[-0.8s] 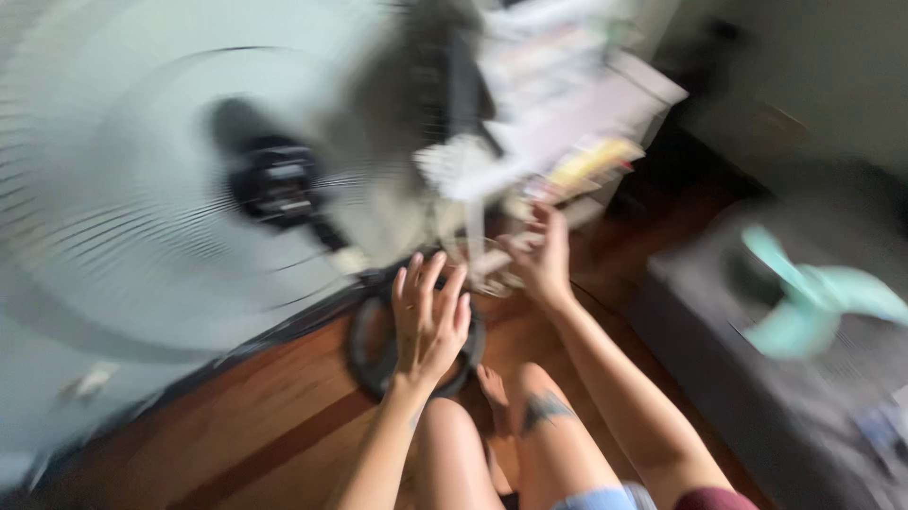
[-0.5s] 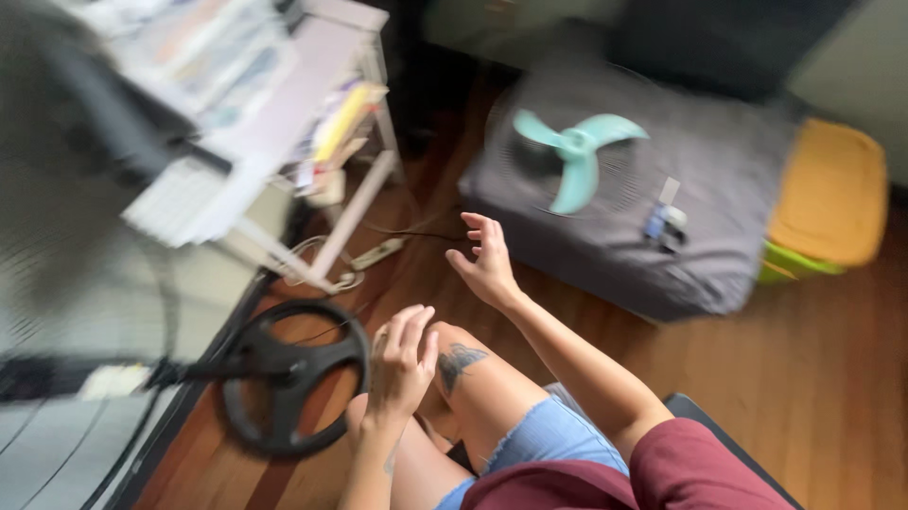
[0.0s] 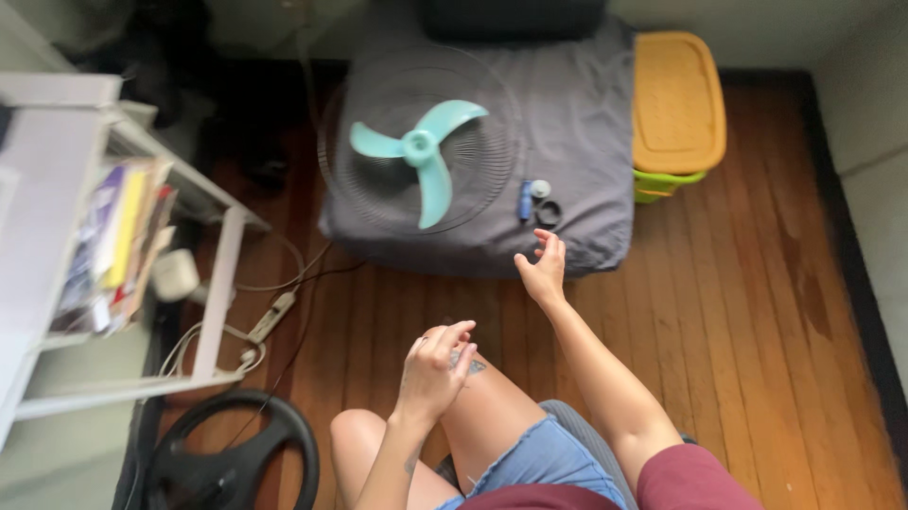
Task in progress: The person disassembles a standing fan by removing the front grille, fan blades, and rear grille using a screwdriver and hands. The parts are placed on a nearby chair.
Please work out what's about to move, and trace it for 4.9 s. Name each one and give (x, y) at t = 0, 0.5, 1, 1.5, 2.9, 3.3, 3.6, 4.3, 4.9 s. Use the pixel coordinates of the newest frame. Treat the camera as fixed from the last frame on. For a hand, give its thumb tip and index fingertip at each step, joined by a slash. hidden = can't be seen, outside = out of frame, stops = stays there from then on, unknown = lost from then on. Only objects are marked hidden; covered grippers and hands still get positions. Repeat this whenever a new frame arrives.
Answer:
black plastic locking ring: (548, 214) (548, 214) (548, 206) (407, 225) outside outside outside outside outside
left hand: (471, 346)/(470, 325) (538, 267)/(545, 246) (534, 252)/(536, 234) (389, 303)/(380, 285) outside outside outside outside outside
right hand: (517, 257)/(537, 231) (528, 229)/(556, 193) (531, 216)/(561, 191) (392, 249)/(417, 198) outside outside outside outside outside

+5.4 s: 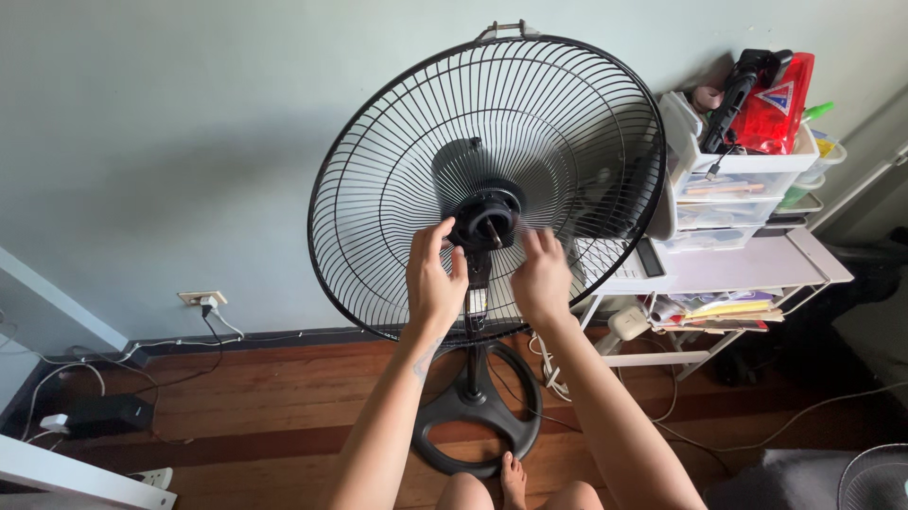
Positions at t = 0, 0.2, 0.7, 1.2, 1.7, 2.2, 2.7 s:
right hand: (536, 259)/(520, 227) (539, 265)/(525, 233) (538, 260)/(527, 213) (501, 247)/(485, 202) (493, 248)/(487, 201) (464, 232)/(512, 223) (504, 199)/(477, 235)

